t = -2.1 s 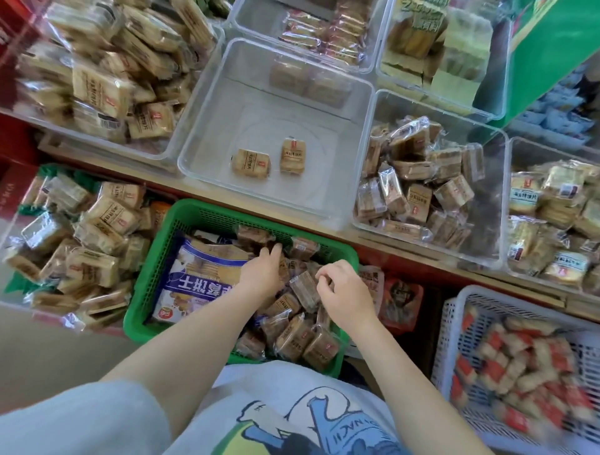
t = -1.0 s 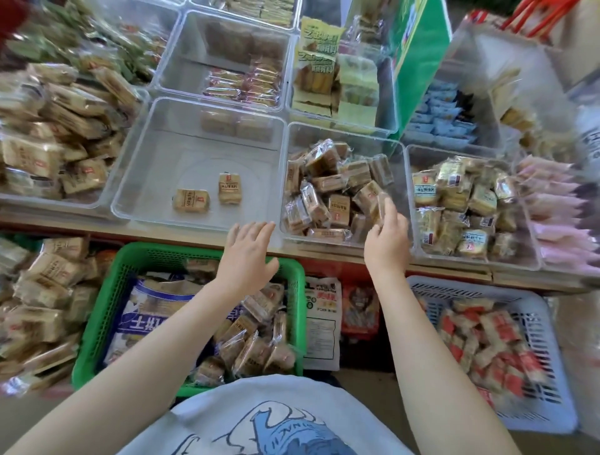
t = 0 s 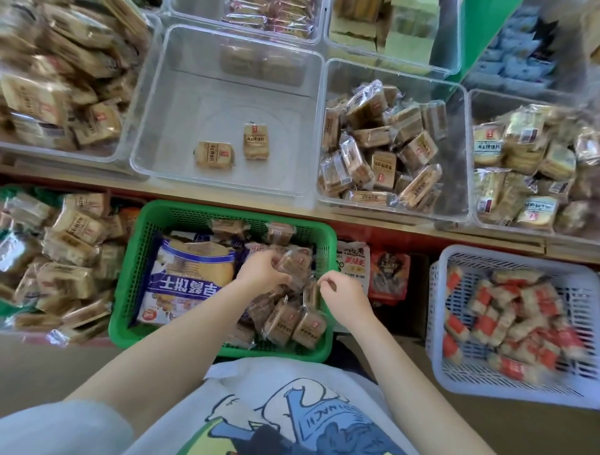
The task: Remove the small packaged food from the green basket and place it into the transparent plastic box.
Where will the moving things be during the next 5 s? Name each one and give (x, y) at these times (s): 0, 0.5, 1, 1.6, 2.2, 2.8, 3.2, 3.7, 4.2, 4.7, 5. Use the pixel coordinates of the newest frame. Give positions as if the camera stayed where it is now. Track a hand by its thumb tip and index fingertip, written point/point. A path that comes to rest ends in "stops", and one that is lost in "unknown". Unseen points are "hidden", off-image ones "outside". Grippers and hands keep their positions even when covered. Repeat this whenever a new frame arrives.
small brown wrapped cracker packet: (293, 265) (341, 194) (397, 160) stops
small brown wrapped cracker packet: (279, 233) (279, 233) (279, 233) (285, 231) (313, 226) (374, 127) (367, 127) stops
small brown wrapped cracker packet: (229, 227) (229, 227) (229, 227) (229, 227) (229, 227) (229, 227) (229, 227) (240, 228) (242, 231) (315, 231) (470, 155)
left hand: (291, 276)/(278, 257) (302, 203)/(295, 168) (269, 216)/(272, 209) (279, 239)/(282, 215) (294, 235)/(301, 207) (292, 220)/(283, 175) (229, 250)/(219, 227) (236, 238)/(236, 219) (232, 236)/(230, 225) (303, 241)/(307, 216) (371, 202)/(350, 152)
right hand: (326, 281)/(317, 285) (351, 199)/(353, 191) (380, 188)/(371, 180) (301, 274)/(297, 274) (308, 238)/(307, 213) (373, 157)/(383, 125) (291, 239)/(283, 242) (285, 262)/(280, 268) (286, 270)/(280, 275) (321, 247)/(322, 211) (464, 173)/(480, 159)

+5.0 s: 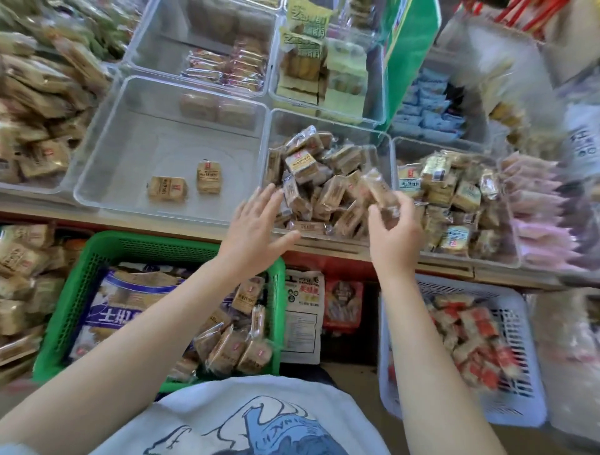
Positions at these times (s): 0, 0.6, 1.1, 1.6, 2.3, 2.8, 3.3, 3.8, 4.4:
small brown wrapped cracker packet: (214, 321) (216, 319) (218, 317) (206, 315) (351, 166) (362, 181) stops
small brown wrapped cracker packet: (226, 350) (226, 350) (226, 350) (226, 350) (225, 348) (224, 347) (236, 287) (337, 155) (342, 160)
left hand: (300, 230)/(282, 187) (275, 231)/(269, 210) (218, 319)/(211, 297) (221, 295)/(218, 288) (226, 240)/(231, 232) (225, 343)/(232, 319) (233, 297)/(228, 277) (232, 237)/(233, 219) (212, 339)/(217, 310)
right hand: (376, 205)/(389, 193) (365, 220)/(356, 215) (270, 303)/(260, 307) (258, 296)/(250, 294) (343, 190)/(350, 174) (259, 293)/(254, 295) (243, 302)/(247, 271) (342, 175)/(351, 153) (253, 295)/(249, 296)

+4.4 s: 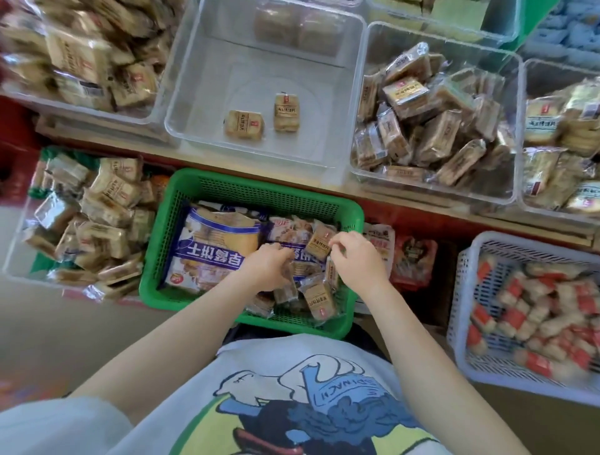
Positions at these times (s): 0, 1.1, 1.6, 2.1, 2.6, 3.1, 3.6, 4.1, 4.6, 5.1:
small brown wrapped cracker packet: (285, 289) (470, 108) (473, 81) stops
small brown wrapped cracker packet: (320, 300) (320, 300) (320, 300) (320, 300) (320, 300) (318, 273) (475, 116) (506, 76) (500, 77) (500, 77)
left hand: (289, 283)/(292, 255) (356, 190)/(347, 136) (347, 206)/(345, 148) (299, 239)/(301, 230) (294, 249)/(298, 246) (303, 236)/(308, 234) (365, 175)/(355, 136) (367, 187)/(348, 132) (316, 216)/(314, 208) (311, 247)/(325, 219)
right hand: (336, 244)/(330, 245) (469, 130)/(488, 95) (438, 107)/(455, 88) (325, 246)/(330, 248) (327, 279)/(332, 260) (313, 278)/(330, 243) (476, 127)/(497, 103) (441, 102)/(456, 90) (352, 234)/(348, 232) (357, 242)/(352, 238)

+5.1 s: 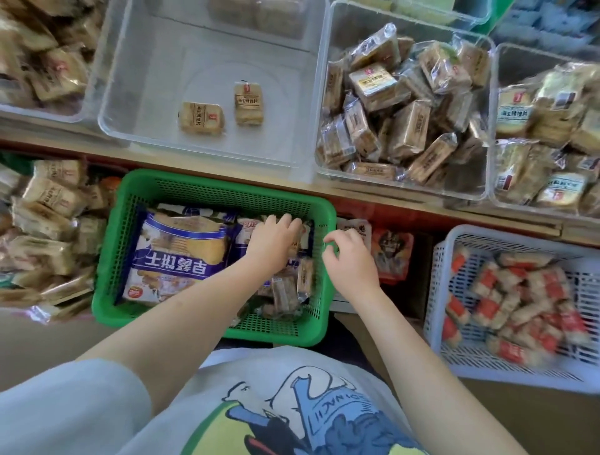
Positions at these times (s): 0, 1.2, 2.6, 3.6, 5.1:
small brown wrapped cracker packet: (296, 239) (457, 162) stops
small brown wrapped cracker packet: (305, 279) (305, 279) (379, 116) (408, 98) (408, 98)
small brown wrapped cracker packet: (229, 312) (229, 312) (229, 312) (235, 315) (369, 121)
left hand: (282, 248)/(295, 218) (310, 201)/(308, 183) (309, 194)/(297, 140) (248, 316)/(238, 301) (294, 235)/(295, 232)
right hand: (329, 244)/(324, 238) (371, 204)/(361, 199) (360, 149)/(370, 115) (292, 244)/(286, 248) (372, 167)/(359, 166)

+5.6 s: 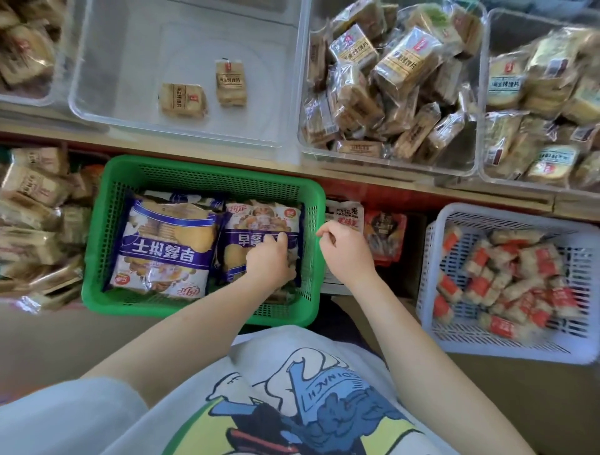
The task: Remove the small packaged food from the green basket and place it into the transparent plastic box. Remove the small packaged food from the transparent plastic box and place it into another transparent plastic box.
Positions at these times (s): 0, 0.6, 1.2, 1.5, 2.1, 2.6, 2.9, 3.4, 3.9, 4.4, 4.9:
small brown wrapped cracker packet: (279, 272) (335, 100) (453, 76) (458, 80) stops
small brown wrapped cracker packet: (279, 296) (279, 296) (279, 296) (279, 296) (279, 296) (277, 281) (334, 226) (511, 88) (395, 33) (399, 20) (399, 20)
left hand: (293, 268)/(278, 242) (334, 114)/(320, 43) (312, 166)/(290, 109) (290, 172)/(286, 126) (231, 282)/(227, 245) (271, 302)/(263, 259) (308, 243)/(305, 214) (376, 147)/(379, 69) (365, 139)/(366, 75) (234, 151)/(235, 144) (39, 206)/(53, 203)
right hand: (327, 233)/(318, 235) (344, 121)/(350, 97) (440, 97)/(463, 75) (337, 163)/(323, 162) (294, 294)/(293, 292) (301, 278)/(298, 296) (371, 226)/(377, 206) (528, 107)/(545, 66) (409, 30)/(394, 11) (360, 73)/(361, 77) (107, 209)/(127, 216)

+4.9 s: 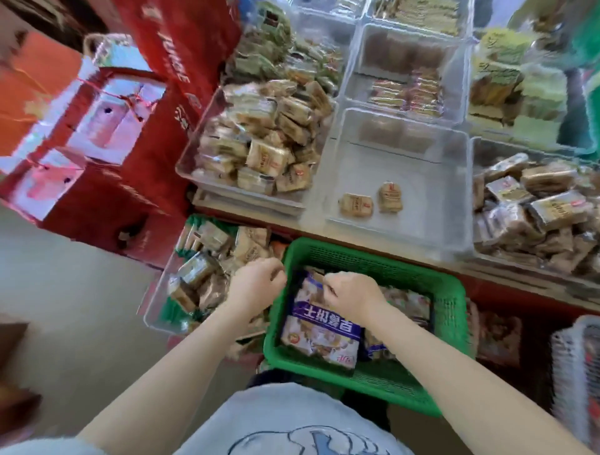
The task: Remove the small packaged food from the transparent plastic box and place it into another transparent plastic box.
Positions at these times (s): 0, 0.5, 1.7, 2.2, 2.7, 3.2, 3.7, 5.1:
small tan wrapped cracker packet: (249, 250) (252, 253) (401, 195) (363, 198) (363, 198) (363, 198) hidden hidden
small tan wrapped cracker packet: hidden hidden hidden hidden (256, 253) (255, 256) (334, 188) hidden
small tan wrapped cracker packet: (254, 235) (254, 235) (254, 235) (254, 235) (254, 235) (254, 235) (254, 235) (347, 187)
left hand: (280, 272)/(281, 271) (246, 281)/(240, 253) (342, 229)/(339, 194) (335, 242)/(335, 198) (248, 267)/(255, 238) (242, 257)/(251, 241) (265, 235)/(263, 202) (238, 236)/(228, 201)
right hand: (325, 281)/(330, 287) (273, 284)/(281, 296) (391, 209)/(410, 189) (381, 201)/(384, 188) (304, 259)/(295, 260) (294, 258)/(287, 260) (333, 199)/(340, 180) (328, 198)/(350, 174)

